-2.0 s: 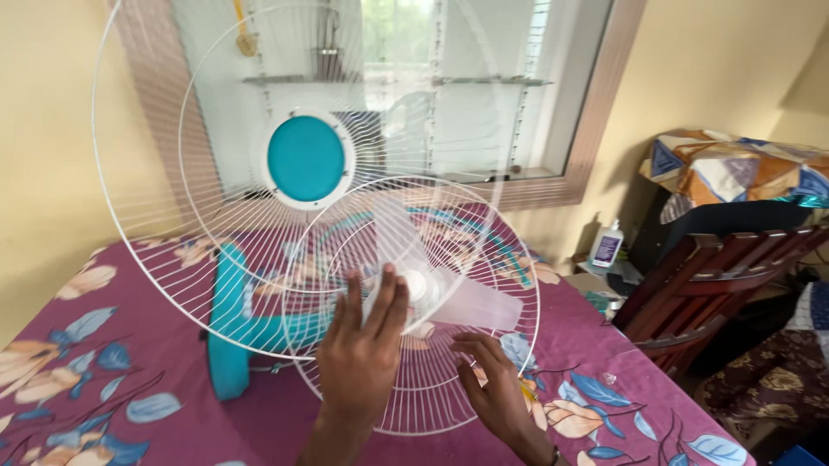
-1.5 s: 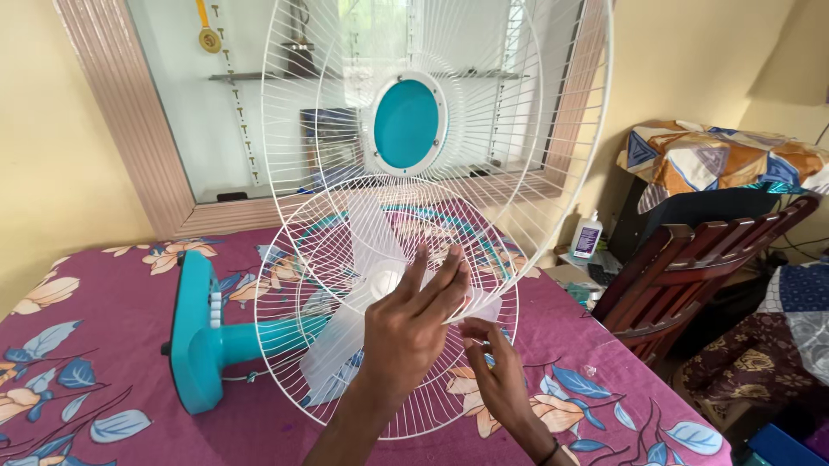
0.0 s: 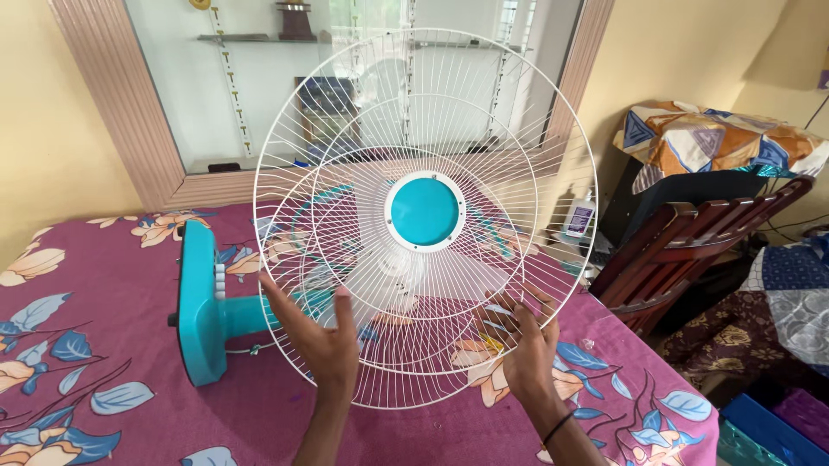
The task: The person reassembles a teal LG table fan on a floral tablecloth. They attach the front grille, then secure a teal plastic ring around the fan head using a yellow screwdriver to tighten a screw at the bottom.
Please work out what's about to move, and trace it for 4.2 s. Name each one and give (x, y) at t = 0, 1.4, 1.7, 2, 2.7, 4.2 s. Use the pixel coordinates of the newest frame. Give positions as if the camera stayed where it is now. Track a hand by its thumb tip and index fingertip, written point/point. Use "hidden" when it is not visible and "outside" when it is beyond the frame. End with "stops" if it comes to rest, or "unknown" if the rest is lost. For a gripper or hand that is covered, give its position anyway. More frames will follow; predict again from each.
white wire front grille with teal LG cap: (425, 211) (367, 200) (380, 212) (388, 200) (367, 207) (498, 175)
left hand: (342, 290)/(261, 278) (215, 298)/(242, 282) (237, 302)/(269, 292) (243, 302)/(278, 284) (364, 310)/(408, 305) (392, 264)/(360, 263)
right hand: (518, 309)/(524, 289) (444, 331)/(445, 327) (436, 338)/(418, 316) (438, 332)/(422, 315) (413, 349)/(400, 331) (426, 347)/(421, 327)

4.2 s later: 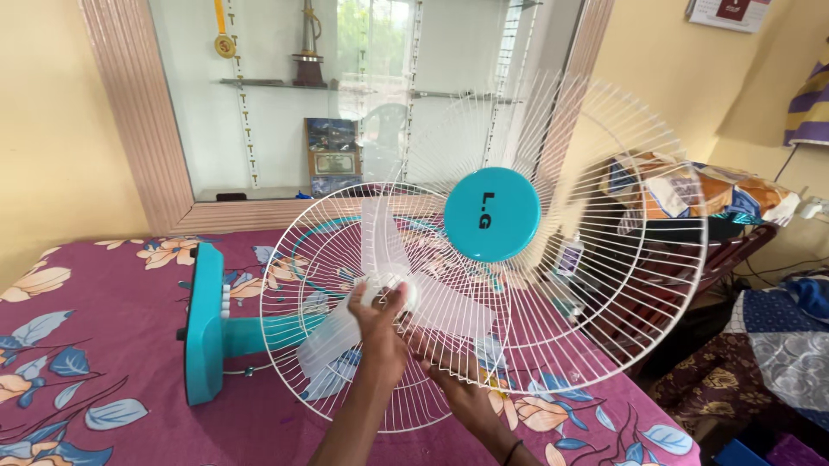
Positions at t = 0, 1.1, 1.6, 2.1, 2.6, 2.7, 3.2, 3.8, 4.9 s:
white wire front grille with teal LG cap: (492, 215) (401, 263) (403, 281) (397, 278) (395, 278) (394, 278) (392, 279) stops
left hand: (399, 289)/(368, 289) (276, 321)/(275, 329) (285, 336)/(277, 337) (293, 341)/(268, 330) (301, 337)/(271, 329) (303, 338)/(274, 330) (301, 338)/(271, 331) (283, 341)/(259, 333) (477, 316)/(462, 284)
right hand: (427, 368)/(422, 350) (511, 327)/(491, 322) (497, 336)/(520, 332) (492, 333)/(515, 333) (488, 331)/(514, 323) (489, 332)/(515, 323) (484, 327)/(509, 320) (477, 330)/(499, 322) (503, 337)/(510, 315)

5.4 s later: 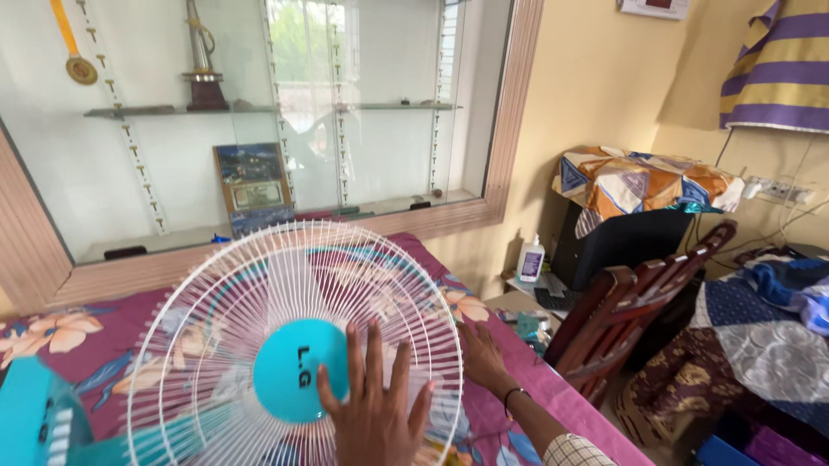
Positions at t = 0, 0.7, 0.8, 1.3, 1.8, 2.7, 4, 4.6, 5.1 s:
white wire front grille with teal LG cap: (303, 370) (289, 382) (287, 385) (275, 394) (267, 397) (253, 412) stops
teal plastic rim ring: (330, 251) (322, 256) (322, 258) (315, 258) (358, 195) (362, 348) (371, 232) (358, 213) (378, 283)
left hand: (430, 381)/(402, 343) (415, 398)/(390, 358) (412, 403)/(391, 367) outside/(346, 446) outside outside outside outside outside
right hand: (450, 353)/(452, 314) (444, 345)/(447, 338) (453, 352)/(449, 341) (434, 381)/(422, 385) (499, 369)/(492, 399) (510, 414)/(493, 419) (497, 418)/(481, 422) (487, 423)/(474, 426) (491, 417)/(478, 421)

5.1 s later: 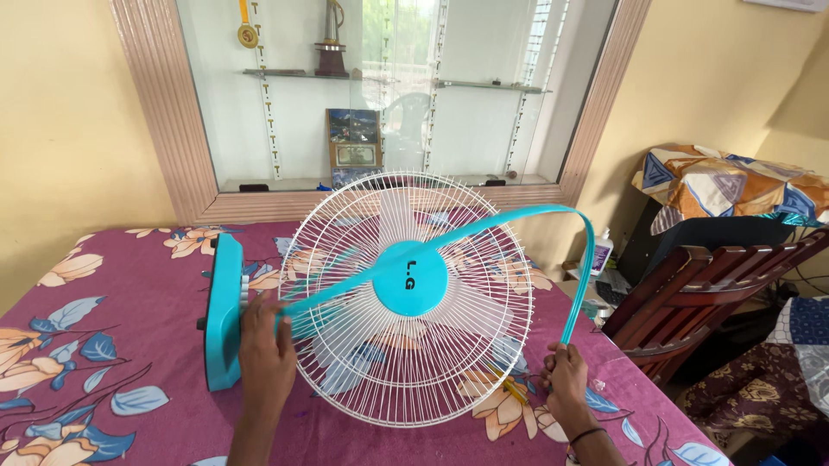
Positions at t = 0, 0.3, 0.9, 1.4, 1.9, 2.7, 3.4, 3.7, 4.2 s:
teal plastic rim ring: (479, 225) (454, 164) (504, 308) (469, 284) (465, 207) (405, 129) (400, 146) (404, 147) (400, 171)
left hand: (288, 314)/(283, 299) (287, 304)/(275, 275) (371, 372)/(381, 346) (340, 380)/(309, 353) (287, 352)/(277, 321) (262, 317)/(254, 308) (269, 343)/(271, 328) (270, 333)/(271, 319) (275, 335)/(272, 319)
right hand: (559, 345)/(548, 347) (550, 343)/(538, 348) (538, 346)/(527, 348) (536, 347)/(525, 351) (544, 348)/(534, 350) (564, 339)/(557, 329) (554, 344)/(544, 331) (556, 329)/(550, 323) (544, 321)/(539, 310)

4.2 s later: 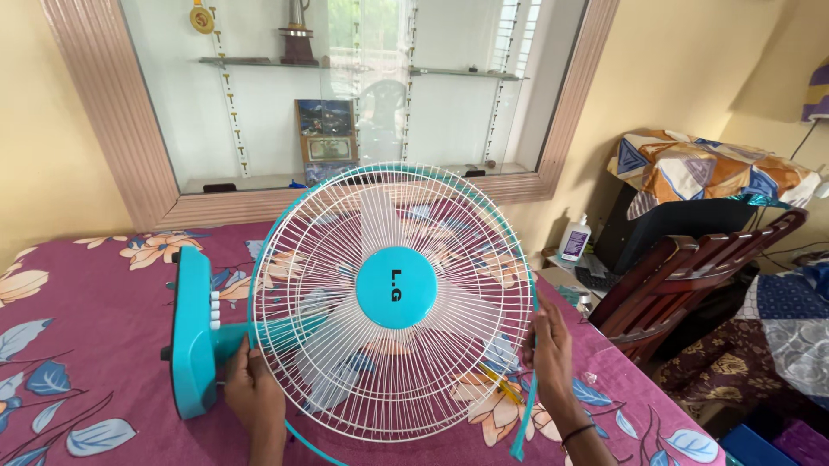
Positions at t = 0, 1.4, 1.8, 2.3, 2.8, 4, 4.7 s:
left hand: (255, 353)/(250, 335) (262, 361)/(256, 340) (261, 362)/(253, 342) (264, 361)/(259, 340) (266, 362)/(258, 341) (270, 368)/(264, 350) (269, 367)/(263, 347)
right hand: (539, 319)/(532, 307) (534, 299)/(523, 298) (527, 303)/(520, 298) (527, 310)/(520, 305) (527, 319)/(533, 290) (527, 322)/(530, 300) (528, 324)/(529, 304)

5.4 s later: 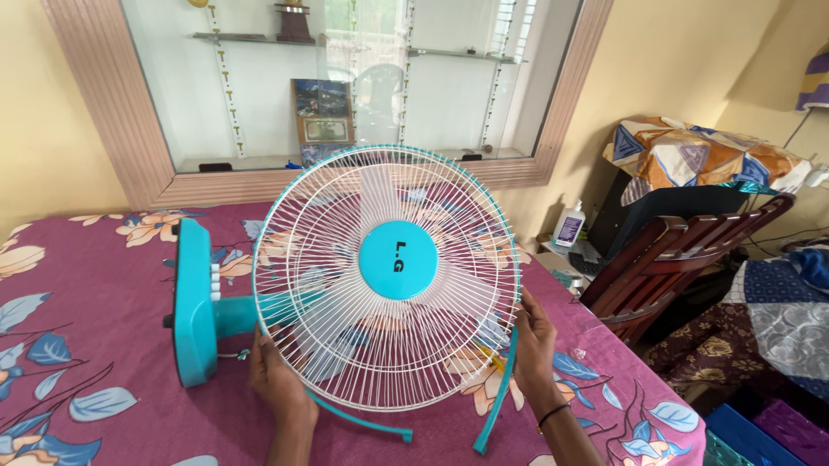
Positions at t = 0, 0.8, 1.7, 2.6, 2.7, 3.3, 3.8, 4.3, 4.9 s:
left hand: (265, 339)/(268, 320) (261, 337)/(271, 315) (264, 334)/(260, 314) (261, 333)/(253, 313) (262, 334)/(253, 313) (262, 336)/(260, 319) (263, 339)/(262, 324) (259, 341)/(271, 345) (263, 341)/(276, 338)

